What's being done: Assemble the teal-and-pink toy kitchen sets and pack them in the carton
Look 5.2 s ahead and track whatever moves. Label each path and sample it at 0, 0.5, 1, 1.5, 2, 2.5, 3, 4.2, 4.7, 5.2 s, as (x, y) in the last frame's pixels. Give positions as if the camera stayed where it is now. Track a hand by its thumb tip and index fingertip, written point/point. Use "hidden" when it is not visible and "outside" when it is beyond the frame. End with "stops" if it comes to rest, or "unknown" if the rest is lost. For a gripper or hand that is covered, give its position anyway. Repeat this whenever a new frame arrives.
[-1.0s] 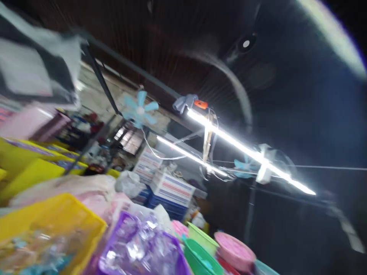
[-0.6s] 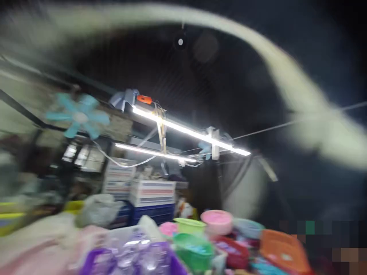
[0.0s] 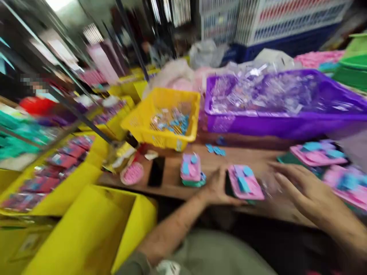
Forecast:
teal-and-pink toy kitchen set: (243, 184) (237, 186) (238, 186) (240, 186) (242, 186) (220, 178) (208, 171) stops
teal-and-pink toy kitchen set: (347, 187) (347, 187) (347, 187) (347, 187) (347, 187) (347, 187) (282, 196) (264, 191) stops
clear plastic cover: (271, 183) (243, 183) (240, 182) (238, 182) (239, 181) (219, 173) (208, 166) stops
clear plastic cover: hidden hidden hidden hidden hidden hidden hidden (274, 170) (267, 176) (259, 182)
left hand: (251, 213)/(236, 168) (244, 209)/(232, 168) (245, 209)/(233, 170) (247, 208)/(235, 172) (248, 209)/(235, 174) (234, 202)/(233, 186) (259, 219)/(258, 187) (269, 216)/(246, 169) (271, 216)/(249, 171) (273, 217)/(249, 171)
right hand: (270, 179)/(265, 170) (233, 176)/(227, 160) (232, 179)/(224, 165) (231, 183)/(222, 167) (231, 182)/(223, 167) (240, 168)/(238, 154) (284, 194)/(280, 178) (276, 156)/(269, 154) unknown

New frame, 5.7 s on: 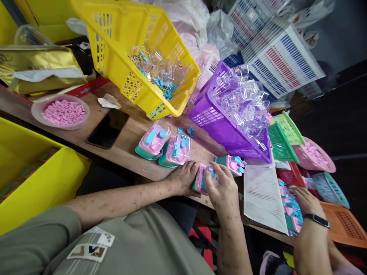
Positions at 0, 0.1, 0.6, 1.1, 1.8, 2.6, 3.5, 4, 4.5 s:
teal-and-pink toy kitchen set: (202, 179) (203, 178) (203, 178) (204, 180) (206, 185) (202, 181) (200, 179) (195, 151) (195, 151)
toy kitchen set with teal tub: (231, 165) (231, 165) (231, 165) (231, 165) (231, 165) (231, 165) (231, 165) (217, 175) (209, 176)
clear plastic cover: (210, 176) (210, 176) (209, 176) (207, 179) (212, 186) (206, 180) (203, 177) (199, 147) (199, 147)
left hand: (199, 197)/(203, 164) (199, 196)/(203, 164) (198, 196)/(202, 165) (200, 197)/(204, 168) (200, 198)/(202, 167) (199, 197)/(202, 167) (198, 192)/(199, 163) (192, 209)/(211, 192) (198, 192)/(210, 163)
right hand: (208, 170)/(208, 162) (207, 170)/(208, 161) (207, 171)/(208, 163) (211, 167)/(208, 166) (201, 165)/(196, 161) (195, 157)/(197, 158) (213, 158)/(211, 154) (235, 181)/(228, 185) (267, 144)/(257, 150)

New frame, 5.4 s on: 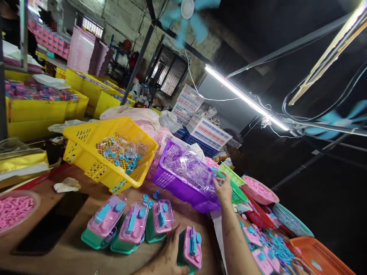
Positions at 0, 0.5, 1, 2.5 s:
toy kitchen set with teal tub: (190, 249) (187, 255) (186, 263) (195, 267)
clear plastic cover: (217, 179) (212, 225) (197, 245) (190, 255)
left hand: outside/(182, 225) outside/(186, 230) outside/(184, 239) outside/(184, 242)
right hand: (210, 174)/(218, 171) (227, 217)/(217, 209) (195, 252)/(192, 225) (185, 255)/(184, 235)

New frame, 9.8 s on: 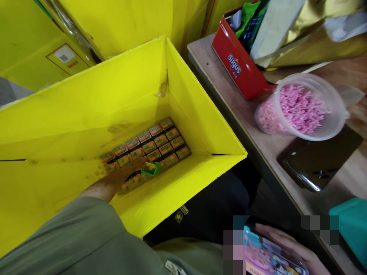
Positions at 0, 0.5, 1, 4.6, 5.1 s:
toy kitchen set with teal tub: hidden (180, 164) outside hidden hidden
pale yellow accessory frame: hidden (160, 149) (246, 270) hidden hidden

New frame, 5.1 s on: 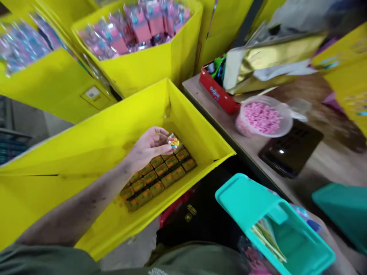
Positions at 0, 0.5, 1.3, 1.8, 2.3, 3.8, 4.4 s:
small bag of colorful candy: (174, 142) hidden outside outside hidden hidden hidden

